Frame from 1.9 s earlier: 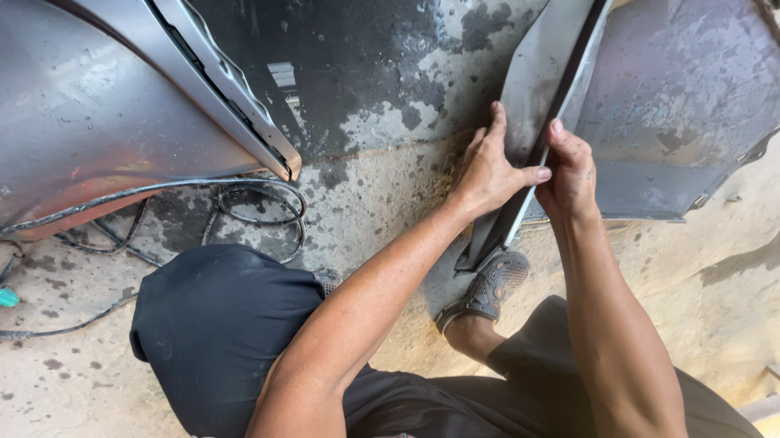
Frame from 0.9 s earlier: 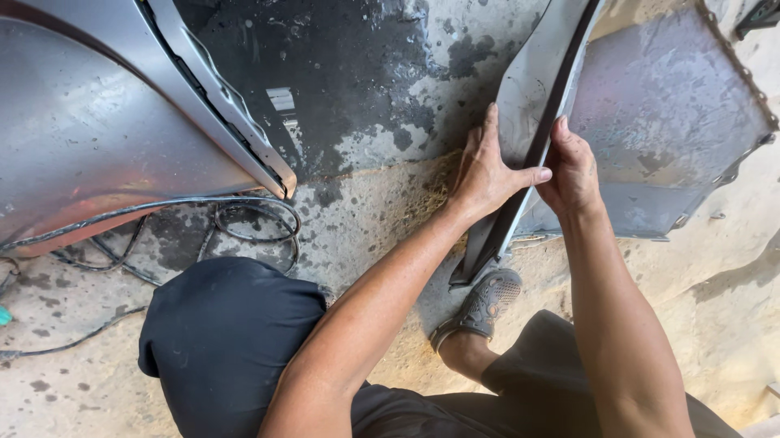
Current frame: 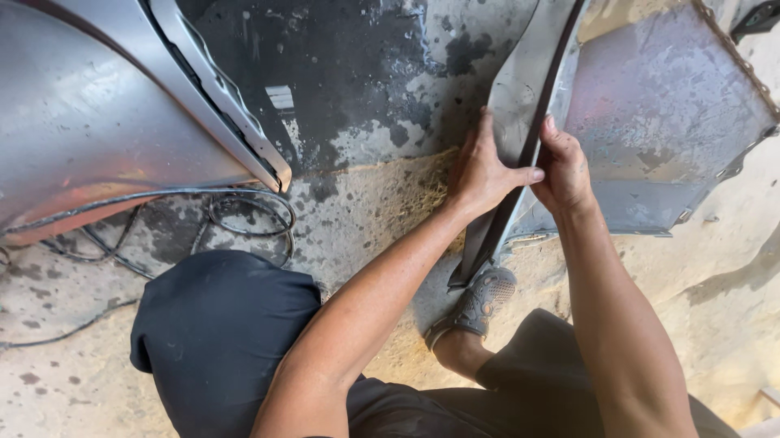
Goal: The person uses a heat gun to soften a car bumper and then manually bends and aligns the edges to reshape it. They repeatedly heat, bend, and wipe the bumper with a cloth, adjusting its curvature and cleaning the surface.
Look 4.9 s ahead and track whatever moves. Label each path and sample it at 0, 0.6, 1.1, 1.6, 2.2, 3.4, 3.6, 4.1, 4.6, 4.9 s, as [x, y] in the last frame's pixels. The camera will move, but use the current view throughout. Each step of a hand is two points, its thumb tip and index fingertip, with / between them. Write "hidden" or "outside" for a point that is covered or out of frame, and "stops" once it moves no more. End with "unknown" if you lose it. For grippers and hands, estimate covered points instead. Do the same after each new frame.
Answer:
silver-grey car bumper piece: [603, 124] [603, 126] [609, 130] [585, 149] [573, 156] [590, 134] [592, 134] [596, 129] stops
left hand: [543, 176]/[481, 107] [551, 184]/[484, 109] [522, 156]/[483, 105] [490, 181]/[481, 125] [508, 221]/[464, 137] [529, 199]/[469, 115] [534, 199]/[471, 114] [539, 200]/[474, 117] [534, 199]/[478, 121] [532, 202]/[478, 123]
right hand: [555, 118]/[520, 118] [558, 124]/[527, 122] [560, 127]/[526, 126] [539, 174]/[519, 173] [525, 201]/[498, 201] [546, 133]/[517, 125] [552, 134]/[514, 131] [564, 136]/[520, 136] [541, 146]/[518, 145] [554, 130]/[521, 133]

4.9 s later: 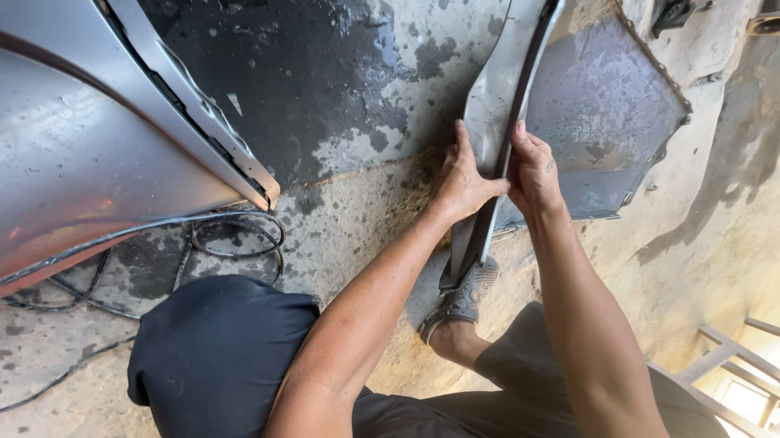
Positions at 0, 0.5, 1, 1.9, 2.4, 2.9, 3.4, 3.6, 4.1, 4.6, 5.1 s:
silver-grey car bumper piece: [563, 119] [562, 124] [564, 122] [555, 130] [573, 125] [585, 107] [579, 111] [580, 118] [562, 146] [563, 145] [554, 144]
left hand: [510, 189]/[452, 121] [513, 192]/[452, 122] [513, 194]/[451, 125] [513, 192]/[459, 120] [522, 176]/[459, 103] [528, 171]/[468, 86] [529, 146]/[469, 86] [522, 148]/[468, 93] [496, 177]/[479, 124] [515, 183]/[461, 120] [525, 81]/[511, 51]
right hand: [524, 122]/[494, 127] [525, 144]/[491, 144] [520, 144]/[488, 141] [523, 122]/[490, 120] [545, 106]/[498, 105] [540, 77]/[500, 81] [521, 164]/[506, 148] [527, 170]/[504, 162] [531, 195]/[505, 189] [511, 205]/[486, 195] [494, 253]/[478, 241]

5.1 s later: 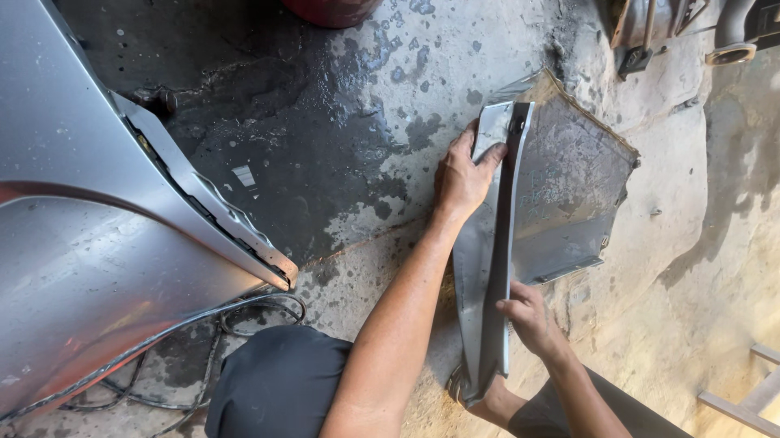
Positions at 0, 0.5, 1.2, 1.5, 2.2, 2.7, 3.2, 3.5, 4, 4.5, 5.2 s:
silver-grey car bumper piece: [542, 195] [550, 194] [571, 196] [587, 206] [625, 191] [657, 182] [616, 160] [597, 161] [741, 132] stops
left hand: [504, 147]/[488, 122] [496, 206]/[476, 154] [476, 217]/[488, 178] [466, 228]/[469, 201] [442, 236]/[439, 196] [479, 161]/[459, 153] outside outside outside outside outside
right hand: [506, 302]/[489, 290] [506, 265]/[490, 251] [485, 241]/[477, 221] [479, 217]/[474, 198] [470, 186]/[454, 172] [465, 159]/[493, 122] [473, 173]/[486, 141] [467, 183]/[475, 152] [518, 97]/[549, 55] outside outside

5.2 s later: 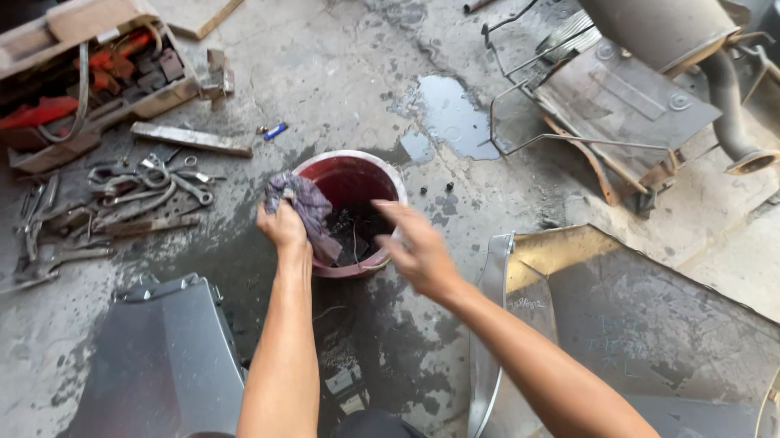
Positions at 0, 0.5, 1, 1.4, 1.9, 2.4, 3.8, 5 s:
silver-grey car bumper piece: [615, 341] [598, 335] [631, 342] [683, 305] [627, 327] [637, 346] [609, 349] [619, 383]
purple wiping cloth: [305, 209] [457, 252] [480, 378] [546, 326] [509, 302] [524, 278] [661, 294] [719, 349]
left hand: [279, 186]/[278, 177] [449, 235]/[438, 225] [472, 370]/[464, 344] [517, 339]/[491, 294] [497, 390]/[487, 352] [481, 434]/[480, 383] outside/[479, 398] outside/[474, 411]
right hand: [387, 242]/[386, 205] [494, 366]/[508, 319] [490, 376]/[495, 326] [560, 313]/[549, 293] [494, 319]/[493, 296] [497, 283]/[498, 262] [679, 310]/[690, 290] [733, 369]/[731, 342]

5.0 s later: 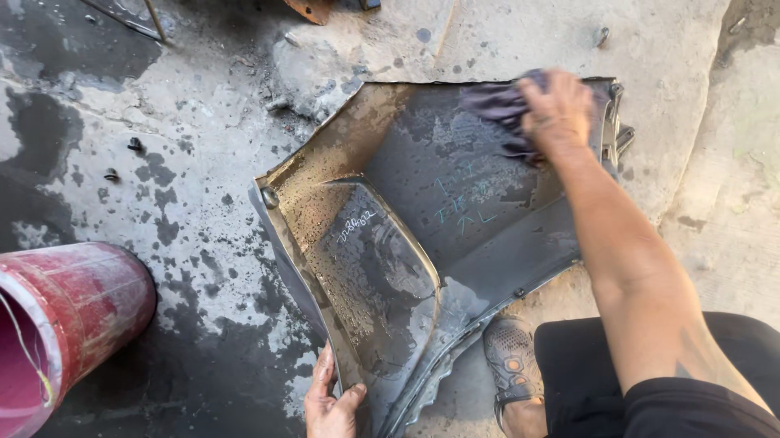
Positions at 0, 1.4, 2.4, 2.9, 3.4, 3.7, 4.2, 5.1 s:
silver-grey car bumper piece: [433, 225] [443, 246] [435, 242] [432, 189] [435, 182] [440, 186] [460, 206] [570, 394]
purple wiping cloth: [509, 109] [406, 283] [466, 288] [349, 276] [289, 159] [307, 156] [352, 279] [394, 169]
left hand: [359, 389]/[334, 342] [336, 331]/[322, 303] [343, 324]/[326, 298] [353, 323]/[325, 282] [350, 334]/[331, 281] [355, 331]/[335, 282] [342, 293]/[311, 258] outside/[238, 209]
right hand: [534, 114]/[522, 86] [360, 324]/[346, 294] [437, 310]/[421, 295] [349, 263]/[348, 245] [272, 152]/[266, 125] [300, 173]/[292, 150] [325, 269]/[337, 230] [423, 214]/[382, 168]

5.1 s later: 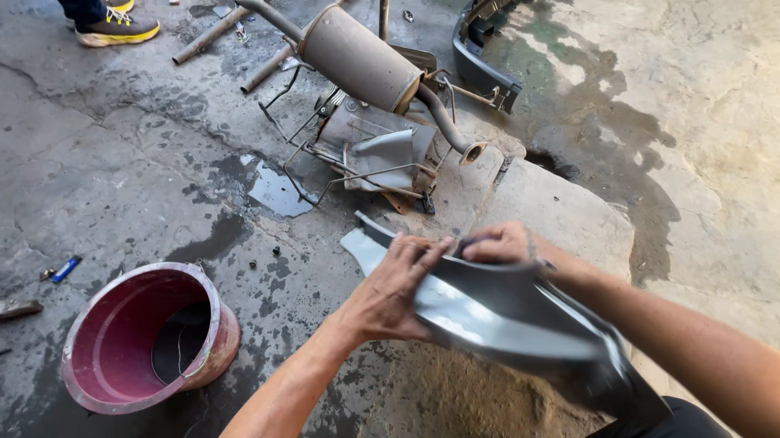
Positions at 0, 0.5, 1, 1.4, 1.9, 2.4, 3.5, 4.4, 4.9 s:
silver-grey car bumper piece: [518, 316] [461, 237] [419, 291] [412, 288] [404, 244] [412, 303] [395, 334] [380, 310] [412, 253]
purple wiping cloth: [469, 247] [555, 131] [377, 191] [343, 183] [361, 261] [346, 294] [488, 282] [499, 424] outside
left hand: [443, 351]/[443, 239] [411, 296]/[380, 263] [363, 263]/[372, 264] [356, 263]/[361, 258] [326, 274]/[356, 263] [321, 309]/[334, 295] [341, 362]/[351, 361] [325, 320]/[332, 320] [357, 258]/[361, 257]
right hand: [478, 253]/[462, 252] [538, 103]/[519, 93] [369, 267]/[356, 234] [319, 232]/[297, 212] [355, 346]/[344, 328] [326, 267]/[325, 238] [479, 268]/[487, 258] [523, 414]/[518, 399] [485, 404]/[473, 397]

